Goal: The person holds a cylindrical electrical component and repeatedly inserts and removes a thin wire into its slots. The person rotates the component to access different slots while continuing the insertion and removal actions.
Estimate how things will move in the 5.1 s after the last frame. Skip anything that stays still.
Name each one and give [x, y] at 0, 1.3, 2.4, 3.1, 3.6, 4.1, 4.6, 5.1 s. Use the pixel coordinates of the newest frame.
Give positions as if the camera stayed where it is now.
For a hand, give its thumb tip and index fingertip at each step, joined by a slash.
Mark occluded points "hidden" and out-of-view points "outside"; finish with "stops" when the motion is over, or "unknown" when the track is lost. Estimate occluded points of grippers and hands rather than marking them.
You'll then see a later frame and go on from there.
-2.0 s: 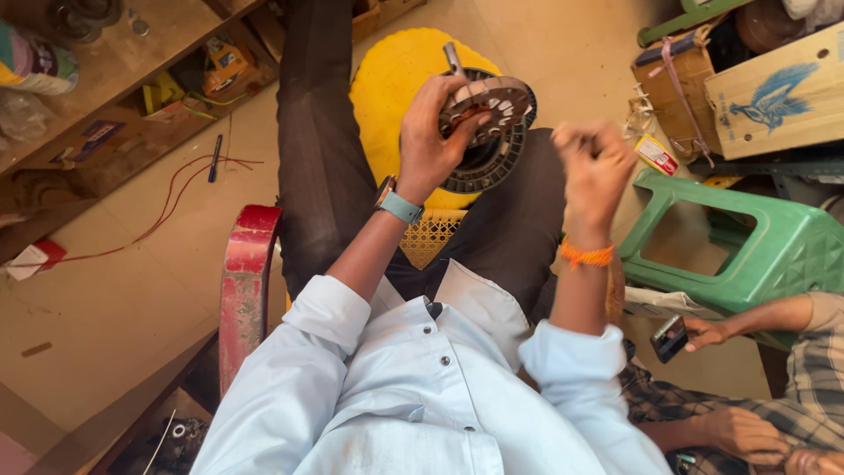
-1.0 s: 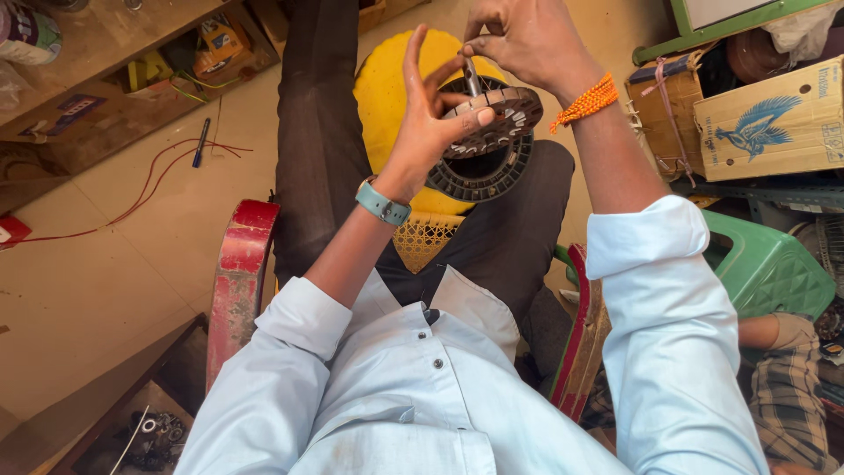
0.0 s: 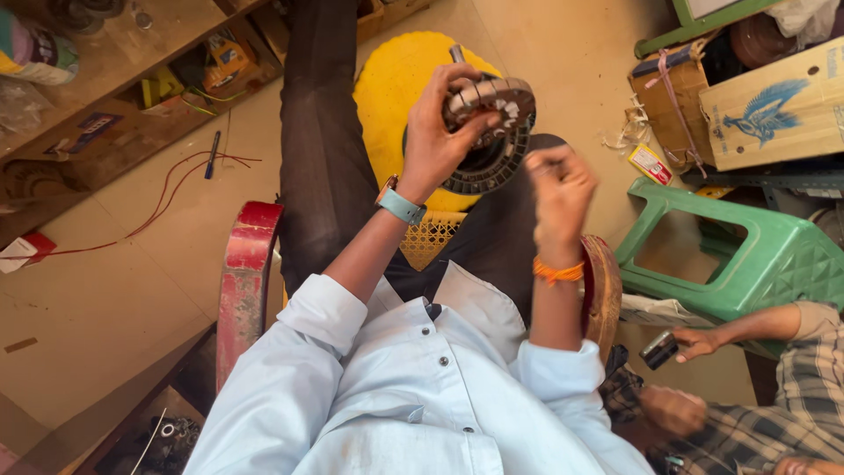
thin copper wire: [526, 158] [457, 45] [516, 58] [462, 64] [499, 93] [541, 146] [496, 47] [486, 44]
left hand: [495, 119]/[475, 76] [468, 117]/[451, 38] [488, 114]/[472, 92] [485, 110]/[436, 43] [469, 114]/[451, 38] [496, 114]/[480, 83] [494, 110]/[470, 94] [497, 114]/[471, 97]
right hand: [532, 156]/[533, 162] [457, 38]/[464, 27] [526, 51]/[533, 51] [467, 56]/[469, 39] [511, 88]/[512, 85] [548, 145]/[549, 149] [503, 37]/[514, 39] [496, 35]/[501, 33]

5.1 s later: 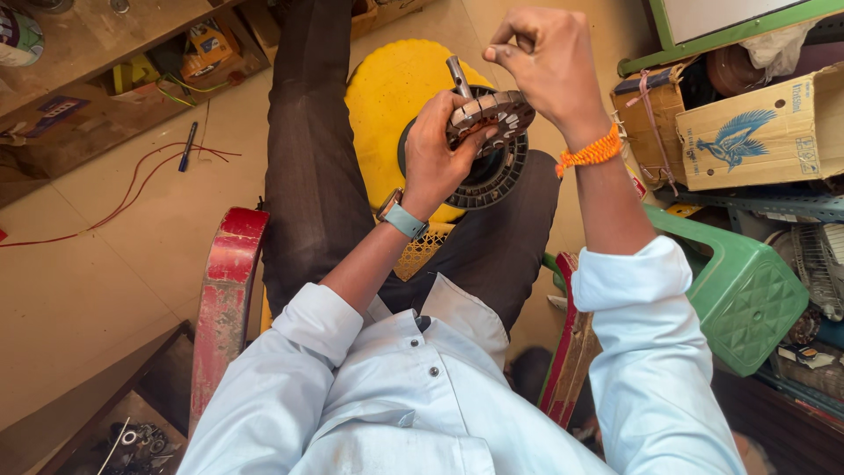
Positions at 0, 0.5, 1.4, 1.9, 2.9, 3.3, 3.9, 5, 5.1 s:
round slotted motor stator with shaft: [491, 119] [482, 124] [489, 117] [488, 113] [479, 122] [472, 119] [483, 118] [492, 115] [492, 115]
thin copper wire: [483, 58] [447, 61] [509, 166] [502, 68] [490, 122] [478, 116] [477, 156] [517, 79] [514, 71]
left hand: [491, 129]/[466, 110] [471, 122]/[436, 50] [493, 126]/[479, 92] [490, 122]/[470, 105] [478, 131]/[462, 62] [472, 121]/[449, 58] [483, 129]/[470, 74] [496, 125]/[479, 103] [495, 125]/[477, 105]
right hand: [493, 50]/[499, 49] [449, 51]/[452, 42] [516, 164]/[519, 169] [512, 56]/[514, 58] [497, 118]/[503, 116] [483, 113]/[486, 113] [484, 159]/[490, 163] [532, 69]/[534, 71] [527, 61]/[531, 64]

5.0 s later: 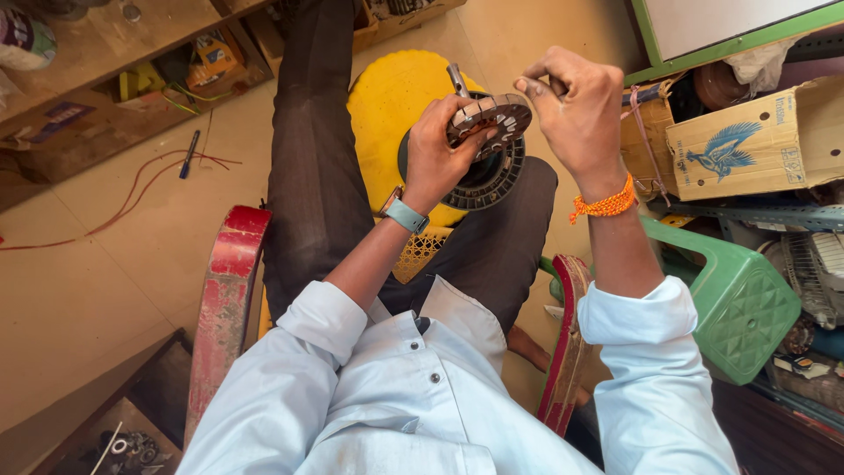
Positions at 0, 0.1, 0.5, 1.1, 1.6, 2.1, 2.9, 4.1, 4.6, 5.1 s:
thin copper wire: [513, 87] [510, 80] [464, 79] [489, 125] [554, 142] [509, 75] [460, 60] [480, 120] [497, 135] [508, 186]
left hand: [493, 132]/[476, 110] [492, 131]/[475, 112] [493, 129]/[448, 70] [473, 126]/[464, 78] [490, 124]/[473, 103] [492, 130]/[480, 107] [482, 128]/[452, 65] [476, 120]/[476, 92] [474, 119]/[473, 93] [487, 127]/[470, 89]
right hand: [527, 77]/[530, 79] [522, 71]/[527, 73] [467, 73]/[472, 60] [499, 124]/[507, 125] [557, 139]/[563, 140] [515, 66]/[525, 65] [466, 47]/[474, 45] [487, 123]/[493, 125] [500, 136]/[503, 141] [521, 183]/[516, 190]

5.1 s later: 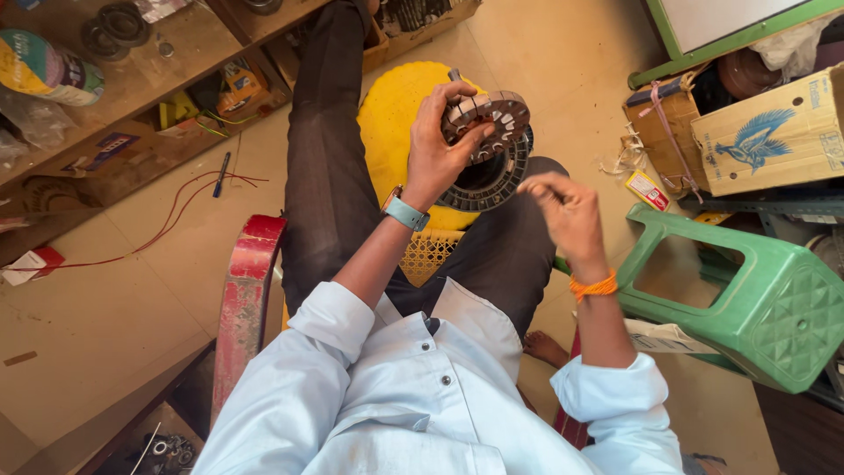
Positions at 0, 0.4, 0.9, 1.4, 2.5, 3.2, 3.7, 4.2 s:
round slotted motor stator with shaft: [485, 123] [489, 123] [492, 124] [483, 128] [489, 140] stops
thin copper wire: [517, 187] [513, 78] [482, 75] [463, 81] [544, 105] [555, 133] [562, 164] [525, 70]
left hand: [490, 130]/[470, 95] [485, 129]/[468, 97] [493, 132]/[471, 103] [481, 132]/[439, 56] [492, 145]/[483, 122] [498, 146]/[489, 122] [503, 141]/[492, 116] [501, 137]/[489, 112]
right hand: [529, 183]/[525, 191] [529, 72]/[525, 68] [488, 66]/[490, 60] [468, 72]/[476, 61] [554, 104]/[558, 109] [561, 128]/[571, 134] [566, 162]/[573, 162] [537, 63]/[542, 64]

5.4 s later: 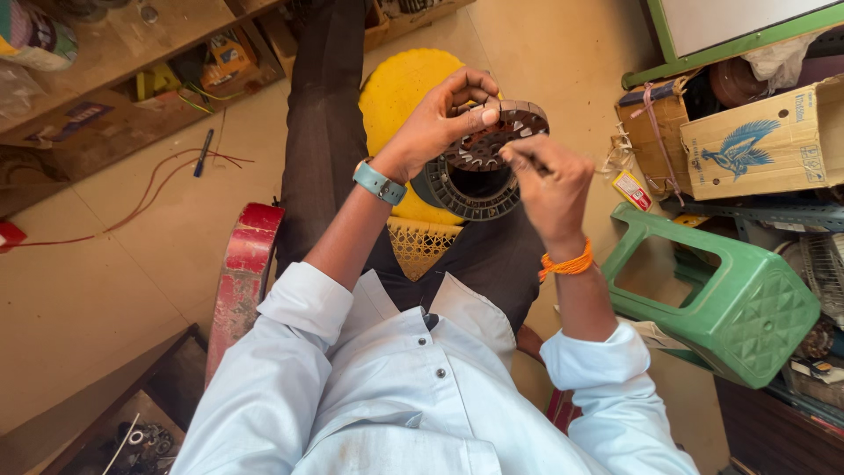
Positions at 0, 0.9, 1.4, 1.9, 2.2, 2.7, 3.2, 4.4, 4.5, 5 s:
thin copper wire: [501, 150] [548, 178] [532, 72] [484, 68] [508, 81] [496, 115] [498, 149] [536, 68] [533, 67] [476, 75]
left hand: [496, 115]/[496, 94] [503, 135]/[489, 102] [500, 134]/[484, 109] [499, 130]/[462, 48] [493, 123]/[471, 52] [493, 114]/[473, 54] [484, 108]/[476, 56] [503, 125]/[489, 96] [503, 126]/[487, 99] [497, 126]/[464, 65]
right hand: [508, 148]/[512, 146] [557, 176]/[561, 185] [543, 67]/[550, 70] [489, 62]/[494, 56] [521, 74]/[524, 73] [504, 119]/[511, 117] [509, 155]/[505, 150] [552, 64]/[545, 60] [550, 63]/[545, 59] [482, 69]/[477, 58]

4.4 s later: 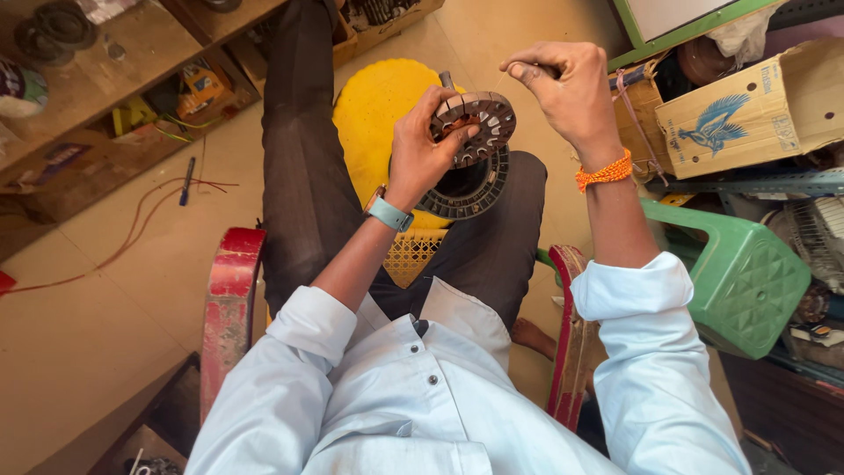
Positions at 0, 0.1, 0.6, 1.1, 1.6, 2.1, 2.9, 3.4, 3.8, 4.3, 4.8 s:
round slotted motor stator with shaft: [473, 127] [473, 129] [467, 129] [460, 130] [460, 127] [462, 132] [444, 151] [459, 159] stops
thin copper wire: [500, 70] [497, 69] [444, 82] [467, 100] [485, 104] [464, 139] [448, 198] [497, 176] [489, 117] [462, 113] [455, 81]
left hand: [474, 128]/[457, 101] [474, 129]/[456, 105] [469, 130]/[431, 73] [463, 123]/[447, 83] [456, 118]/[453, 97] [450, 120]/[453, 104] [425, 134]/[439, 118] [465, 163]/[452, 132] [467, 164]/[447, 139] [467, 161]/[451, 131] [453, 156]/[444, 85]
right hand: [515, 65]/[507, 62] [512, 65]/[508, 61] [449, 76]/[444, 65] [478, 99]/[480, 95] [495, 104]/[493, 106] [476, 142]/[465, 143] [463, 197]/[454, 198] [515, 180]/[506, 179] [502, 115]/[498, 114] [473, 106]/[469, 100] [456, 74]/[467, 67]

